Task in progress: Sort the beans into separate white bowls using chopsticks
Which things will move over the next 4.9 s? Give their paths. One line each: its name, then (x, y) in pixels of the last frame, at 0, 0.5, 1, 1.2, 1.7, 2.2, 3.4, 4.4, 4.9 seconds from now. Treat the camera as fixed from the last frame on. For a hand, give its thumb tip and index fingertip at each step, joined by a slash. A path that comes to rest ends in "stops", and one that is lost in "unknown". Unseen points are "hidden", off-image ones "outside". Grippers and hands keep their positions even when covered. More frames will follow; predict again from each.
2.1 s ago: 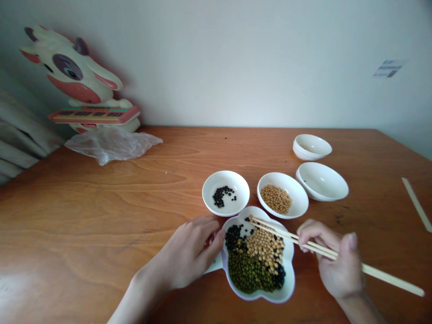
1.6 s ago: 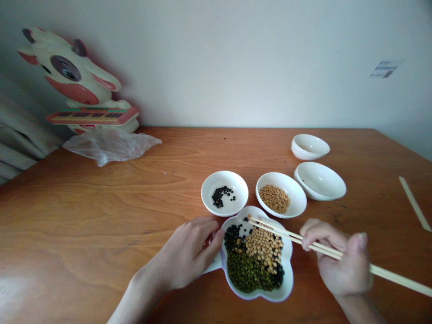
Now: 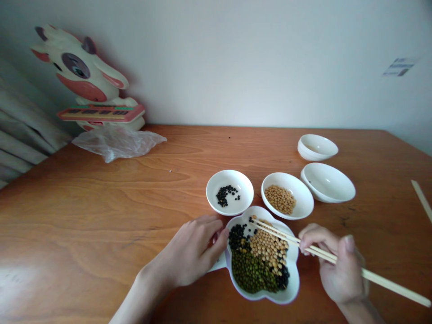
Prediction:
pair of wooden chopsticks: (329, 257) (332, 238) (320, 241) (318, 246) (317, 248) (320, 253) (324, 254) (328, 255) (332, 258)
black bean: (251, 220) (249, 203) hidden hidden hidden hidden hidden hidden hidden
right hand: (351, 239)/(303, 254) (390, 224)/(310, 237) (395, 241)/(314, 242) (379, 243)/(308, 249) (360, 239)/(303, 249) (367, 247)/(305, 253) (361, 244)/(304, 255) (360, 245)/(301, 253) (371, 246)/(307, 257)

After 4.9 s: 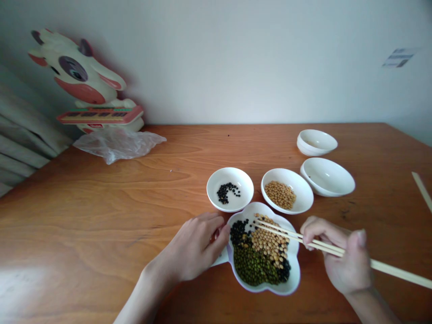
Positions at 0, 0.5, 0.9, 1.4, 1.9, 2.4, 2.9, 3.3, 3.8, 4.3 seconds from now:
pair of wooden chopsticks: (332, 249) (334, 250) (325, 227) (335, 242) (331, 247) (330, 246) (332, 247) (364, 237) (385, 253) (355, 267)
black bean: (254, 221) (255, 222) (242, 196) hidden hidden hidden hidden hidden hidden hidden
yellow soybean: hidden hidden hidden hidden hidden hidden (257, 217) (284, 201) hidden hidden
right hand: (369, 235)/(308, 250) (373, 233)/(311, 251) (382, 210)/(305, 226) (385, 230)/(315, 242) (361, 235)/(305, 247) (362, 233)/(303, 243) (359, 231)/(306, 245) outside/(355, 237) outside/(381, 256) (406, 253)/(328, 263)

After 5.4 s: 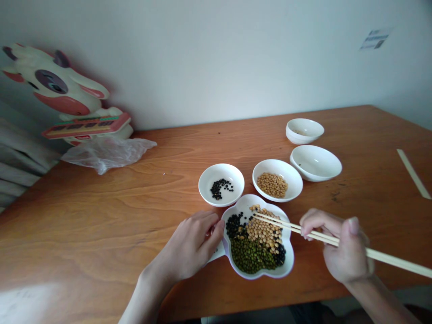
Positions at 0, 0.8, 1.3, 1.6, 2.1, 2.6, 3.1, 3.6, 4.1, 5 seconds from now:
pair of wooden chopsticks: (331, 240) (317, 215) (331, 236) (330, 236) (333, 235) (297, 203) (332, 228) (325, 232) (326, 221) (327, 230)
black bean: hidden hidden hidden hidden hidden hidden (258, 209) (256, 211) (251, 201) hidden
right hand: (354, 221)/(306, 242) (362, 188)/(297, 215) (375, 217)/(316, 240) (367, 217)/(313, 241) (389, 218)/(319, 239) (331, 172)/(277, 201) (384, 209)/(316, 231) (363, 214)/(308, 236) (381, 202)/(310, 224) (373, 208)/(311, 232)

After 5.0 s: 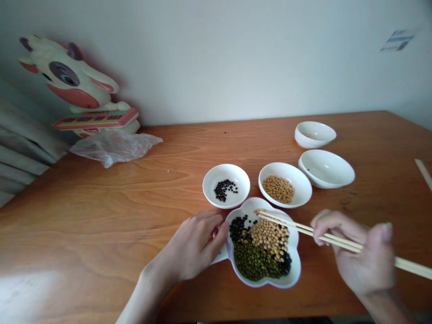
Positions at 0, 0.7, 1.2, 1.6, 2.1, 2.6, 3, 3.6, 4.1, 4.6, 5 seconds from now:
pair of wooden chopsticks: (339, 242) (335, 242) (337, 243) (338, 244) (338, 242) (373, 227) outside (367, 267) (343, 255) (363, 249) (394, 246)
green mung bean: hidden hidden hidden hidden (262, 216) (280, 193) (342, 166) hidden hidden hidden hidden
right hand: (395, 224)/(320, 242) (373, 223)/(312, 242) (377, 225)/(314, 245) (380, 226)/(318, 247) (376, 223)/(316, 243) outside/(362, 227) outside outside/(341, 268) (374, 239)/(314, 255) outside/(335, 245) outside/(392, 246)

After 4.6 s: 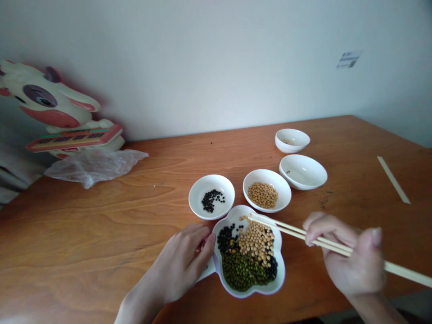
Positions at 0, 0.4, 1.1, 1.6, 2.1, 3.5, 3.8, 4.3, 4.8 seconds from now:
pair of wooden chopsticks: (332, 246) (361, 238) (314, 248) (313, 247) (286, 220) (306, 246) (333, 233) (356, 234) (314, 251)
right hand: (379, 228)/(311, 245) outside/(359, 239) (341, 229)/(292, 249) (341, 226)/(295, 249) (315, 192)/(266, 220) (327, 227)/(286, 250) (399, 220)/(323, 233) outside/(361, 234) (339, 229)/(294, 253)

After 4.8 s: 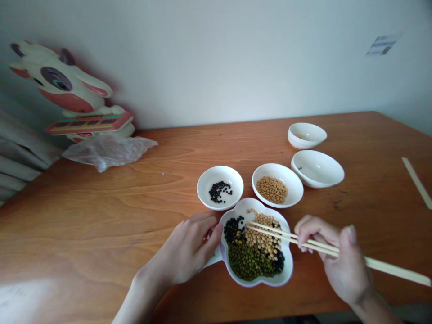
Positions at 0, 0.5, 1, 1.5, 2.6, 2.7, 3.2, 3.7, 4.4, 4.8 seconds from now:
pair of wooden chopsticks: (327, 249) (316, 249) (315, 250) (315, 244) (313, 239) (314, 239) (322, 245) (323, 247) (326, 238) (313, 223)
black bean: hidden hidden hidden hidden hidden hidden (249, 220) (249, 220) (248, 211) (238, 189)
right hand: (359, 229)/(303, 250) (340, 229)/(294, 249) (342, 233)/(293, 252) (338, 225)/(292, 246) (333, 221)/(290, 240) (335, 221)/(291, 241) (357, 231)/(301, 246) (360, 234)/(304, 248) (377, 221)/(309, 240) (358, 198)/(290, 220)

